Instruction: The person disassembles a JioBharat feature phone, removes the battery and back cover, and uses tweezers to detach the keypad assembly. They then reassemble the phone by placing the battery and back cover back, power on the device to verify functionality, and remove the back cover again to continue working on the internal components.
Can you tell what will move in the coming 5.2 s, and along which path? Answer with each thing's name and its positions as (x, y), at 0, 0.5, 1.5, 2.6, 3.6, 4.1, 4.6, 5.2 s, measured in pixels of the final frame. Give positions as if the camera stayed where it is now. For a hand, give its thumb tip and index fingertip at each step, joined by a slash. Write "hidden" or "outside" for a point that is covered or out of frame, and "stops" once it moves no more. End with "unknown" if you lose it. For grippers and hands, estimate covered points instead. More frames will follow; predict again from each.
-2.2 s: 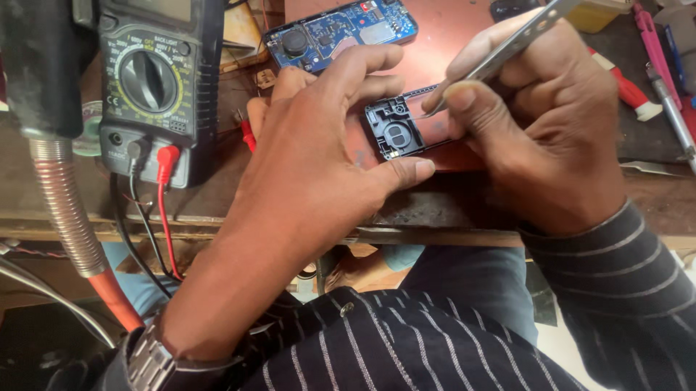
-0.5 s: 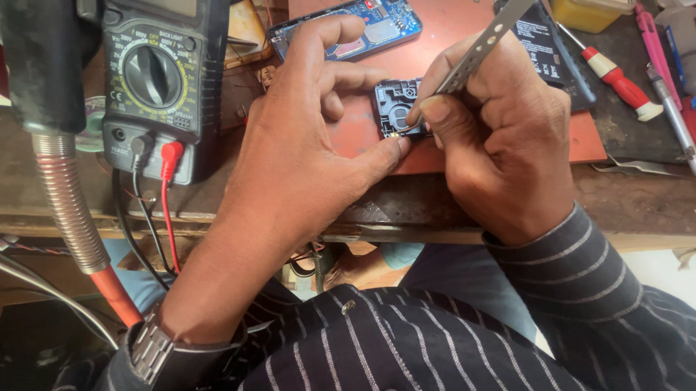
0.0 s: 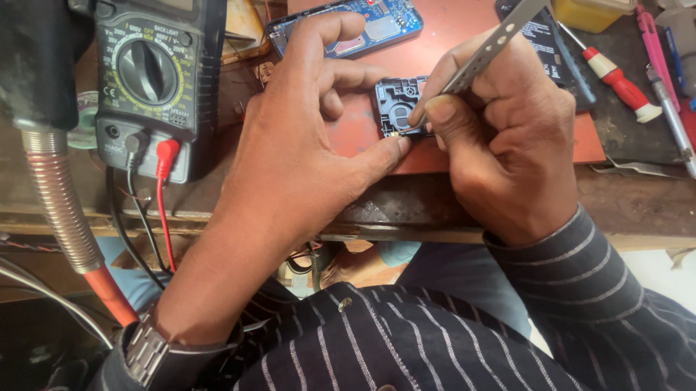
perforated metal tweezers: (478, 60) (480, 53) (479, 51) (480, 50) (474, 52) (472, 52) (471, 53) (542, 27)
black plastic phone mid-frame: (413, 103) (412, 104) (411, 101) (410, 100) (409, 100) (408, 101) (408, 101) (440, 102)
right hand: (436, 91)/(441, 78) (433, 92)/(437, 80) (434, 88)/(437, 79) (435, 85)/(442, 75) (431, 88)/(434, 74) (432, 90)/(433, 78) (431, 89)/(433, 73) (517, 35)/(527, 36)

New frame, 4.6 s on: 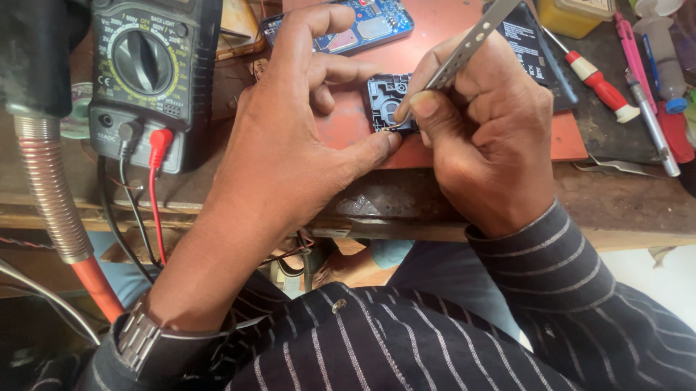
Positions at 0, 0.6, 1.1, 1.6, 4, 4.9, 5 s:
perforated metal tweezers: (460, 54) (526, 31) (644, 53) (628, 67) hidden hidden hidden
black plastic phone mid-frame: (399, 101) (430, 103) (434, 111) (441, 105) (451, 129) stops
phone body with blue circuit board: (346, 32) (346, 32) (346, 32) (346, 32) (355, 35) (389, 65) (391, 66)
black phone battery: (526, 48) (526, 48) (526, 48) (526, 48) (495, 35) (401, 48) (403, 48)
left hand: (390, 142)/(342, 17) (395, 141)/(341, 13) (396, 157)/(346, 36) (406, 156)/(376, 54) outside outside outside
right hand: (422, 89)/(424, 74) (503, 38)/(512, 39) (624, 74)/(633, 62) (622, 97)/(645, 84) (531, 12)/(487, 2) (419, 12)/(416, 39) (422, 20)/(422, 40)

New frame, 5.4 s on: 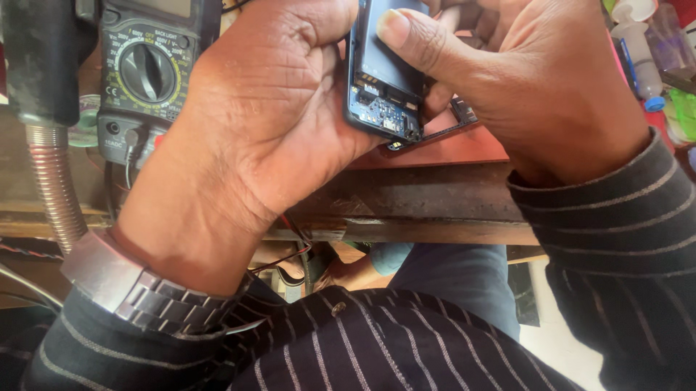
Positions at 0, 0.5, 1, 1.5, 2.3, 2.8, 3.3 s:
phone body with blue circuit board: (384, 73) (387, 73) (388, 80) (395, 82) (395, 83) (397, 82) (391, 88)
black phone battery: (391, 52) (392, 49) (395, 55) (406, 57) (405, 58) (405, 61) (400, 66)
left hand: (359, 0)/(417, 7) (368, 5)/(415, 6) outside outside outside (381, 1)/(417, 7) (380, 4)/outside
right hand: (402, 30)/(412, 46) (403, 56)/(411, 43) (416, 106)/(425, 77) (425, 104)/(443, 62) (422, 105)/(455, 54) (420, 107)/(452, 52) (435, 140)/(446, 79)

